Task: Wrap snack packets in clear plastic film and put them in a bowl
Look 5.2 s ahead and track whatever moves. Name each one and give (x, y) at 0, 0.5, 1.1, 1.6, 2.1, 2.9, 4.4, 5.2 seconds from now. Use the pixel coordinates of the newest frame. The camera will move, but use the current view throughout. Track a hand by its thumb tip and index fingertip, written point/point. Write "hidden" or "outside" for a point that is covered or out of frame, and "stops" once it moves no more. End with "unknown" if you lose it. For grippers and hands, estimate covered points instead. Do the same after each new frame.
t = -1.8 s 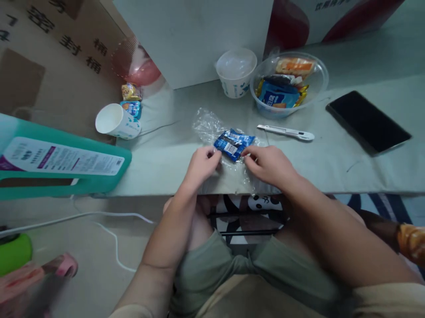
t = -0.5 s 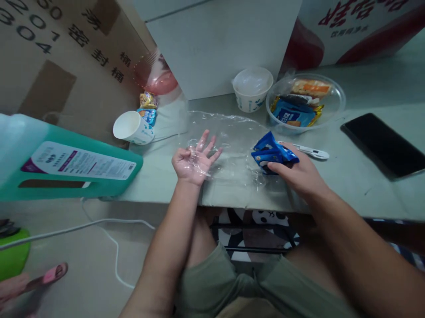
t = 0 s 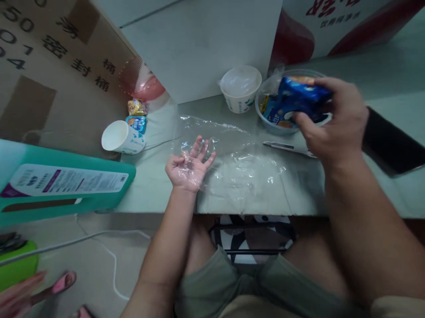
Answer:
blue snack packets: (302, 99) (288, 111) stops
clear plastic film: (227, 161) (220, 168) (231, 170) (233, 165) (236, 166) (238, 170) (241, 159) (248, 155)
left hand: (187, 155)/(189, 167) (181, 157)/(197, 159) (200, 161)/(200, 162) (202, 158)/(200, 156) (197, 171)/(196, 169) (204, 163)/(196, 145) (226, 165)/(222, 159) (211, 150)/(203, 150)
right hand: (298, 113)/(308, 82) (253, 160)/(261, 128) (258, 153)/(254, 152) (274, 154)/(266, 150) (294, 140)/(283, 156) (278, 173)/(273, 136) (261, 163)/(255, 159) (258, 161)/(262, 157)

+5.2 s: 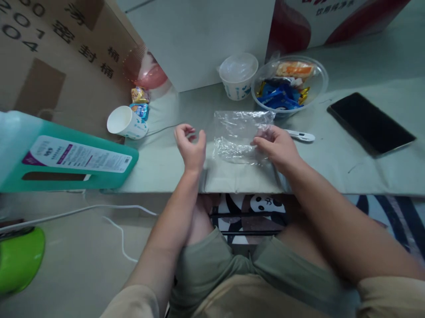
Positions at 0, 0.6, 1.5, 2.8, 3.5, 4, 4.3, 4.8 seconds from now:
clear plastic film: (242, 137) (243, 150) (239, 171) hidden hidden (377, 32) (377, 32) (308, 52)
clear plastic snack bowl: (290, 86) (290, 86) (290, 86) (290, 86) (295, 78) (418, 66) outside outside
paper cup with film scraps: (238, 77) (238, 77) (238, 77) (241, 69) (245, 64) outside outside outside
left hand: (208, 132)/(200, 131) (232, 156)/(235, 152) (238, 156)/(237, 139) (233, 78)/(238, 80) (240, 84)/(242, 78) (388, 15)/(399, 4) (385, 39)/(407, 27) (291, 85)/(306, 64)
right hand: (250, 142)/(254, 139) (247, 144)/(252, 138) (244, 168)/(248, 168) (308, 106)/(294, 106) (290, 106)/(290, 107) unknown

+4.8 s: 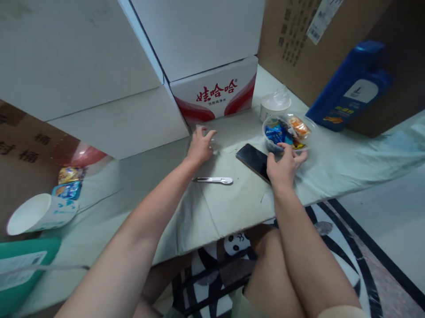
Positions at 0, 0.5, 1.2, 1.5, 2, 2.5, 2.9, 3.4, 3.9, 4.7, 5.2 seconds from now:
clear plastic film: (205, 134) (201, 132) (280, 101) (275, 100) (275, 100) hidden hidden hidden hidden hidden hidden
clear plastic snack bowl: (288, 133) (283, 131) (284, 129) (286, 128) (278, 95) (263, 88) stops
paper cup with film scraps: (275, 106) (275, 106) (275, 106) (276, 103) (266, 78) hidden hidden hidden hidden hidden hidden
empty white paper cup: (41, 215) (41, 215) (41, 215) (41, 215) (41, 215) (41, 215) (41, 215) (41, 215) (41, 215) (65, 212) (121, 239)
pink plastic bowl: (83, 155) (83, 155) (83, 155) (83, 155) (83, 155) (83, 155) (83, 155) (77, 156) (53, 162) (66, 169) (122, 187)
left hand: (210, 147)/(216, 133) (205, 144)/(198, 121) (266, 103)/(271, 103) (259, 110)/(267, 110) (247, 111)/(257, 107) (215, 149)/(216, 146) (126, 203)/(126, 202) (168, 234)/(172, 235) (122, 228)/(127, 219) (51, 249)/(40, 247) (27, 259)/(27, 262)
right hand: (271, 156)/(276, 146) (271, 156)/(275, 146) (271, 151)/(273, 145) (277, 146)/(277, 146) (275, 108)/(277, 106) (249, 135)/(240, 124) (170, 181)/(168, 178) (84, 170)/(67, 168) (49, 182)/(53, 187) (51, 199)/(57, 198) (105, 218)/(114, 219)

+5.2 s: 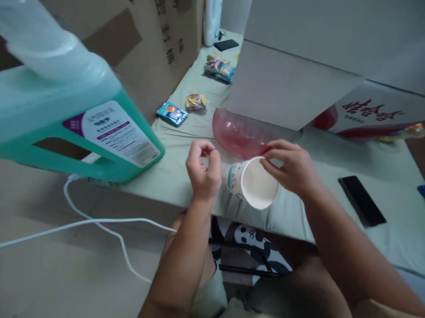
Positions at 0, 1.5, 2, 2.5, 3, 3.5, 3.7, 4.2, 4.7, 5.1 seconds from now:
empty white paper cup: (253, 182) (280, 141) (284, 140) stops
pink plastic bowl: (247, 135) (332, 149) stops
red and yellow snack packets: (196, 103) (196, 103) (196, 103) (196, 103) (193, 106) (240, 180) (263, 193) (288, 185) (288, 181) (266, 169)
clear plastic film: (196, 103) (196, 103) (196, 103) (196, 103) (193, 106) (240, 180) (263, 193) (288, 185) (287, 183) (270, 172)
left hand: (216, 153)/(217, 155) (271, 144)/(270, 137) (277, 146)/(275, 147) (241, 143)/(242, 144) (226, 138)/(227, 143) (237, 140)/(234, 147) (266, 144)/(266, 153) (326, 151)/(332, 164) (306, 180)/(292, 168) (278, 174)/(267, 156)
right hand: (260, 158)/(259, 163) (339, 179)/(328, 179) (330, 184)/(319, 183) (269, 180)/(262, 179) (201, 115)/(193, 98) (246, 188)/(240, 174) (270, 206)/(265, 189) (296, 198)/(294, 180) (299, 179)/(289, 178) (306, 185)/(305, 178)

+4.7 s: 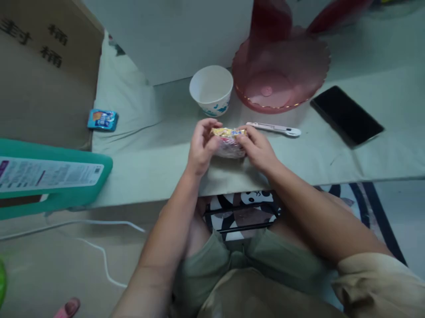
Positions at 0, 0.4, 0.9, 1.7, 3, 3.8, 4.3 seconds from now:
red and yellow snack packets: (229, 141) (207, 136) (213, 139) (215, 136) (223, 151) (227, 150) (216, 132)
clear plastic film: (229, 144) (212, 137) (217, 140) (217, 137) (209, 148) (217, 148) (219, 130)
white utility knife: (275, 129) (260, 128) (246, 137) (271, 134) (281, 135) stops
left hand: (221, 139)/(218, 127) (212, 140)/(199, 123) (219, 149)/(208, 122) (224, 146)/(211, 126) (192, 134)/(184, 134) (190, 132)/(185, 139) (196, 142)/(189, 132)
right hand: (232, 136)/(231, 138) (255, 135)/(254, 128) (247, 143)/(247, 139) (270, 138)/(270, 129) (242, 148)/(236, 149) (259, 142)/(248, 145) (254, 142)/(244, 130)

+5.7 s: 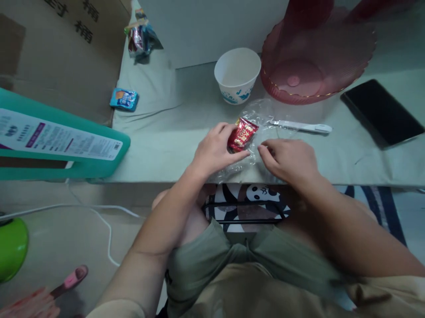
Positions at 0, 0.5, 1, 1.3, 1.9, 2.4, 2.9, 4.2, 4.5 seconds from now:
red and yellow snack packets: (242, 135) (241, 134) (245, 134) (245, 137) (245, 141) (248, 146) (262, 143) (303, 60) (303, 60)
clear plastic film: (246, 146) (240, 149) (240, 148) (234, 151) (231, 149) (237, 155) (231, 145) (238, 149) (236, 136)
left hand: (241, 148)/(236, 129) (230, 130)/(228, 135) (231, 130)/(229, 135) (228, 120)/(220, 125) (207, 113)/(200, 109) (231, 151)/(240, 135) (213, 137)/(218, 119) (200, 139)/(216, 114) (181, 97)/(198, 105)
right hand: (259, 148)/(262, 153) (255, 138)/(252, 130) (243, 139)/(244, 122) (243, 143)/(248, 122) (251, 150)/(252, 132) (249, 152)/(242, 134) (261, 151)/(261, 137) (258, 117)/(261, 125) (282, 100)/(284, 113)

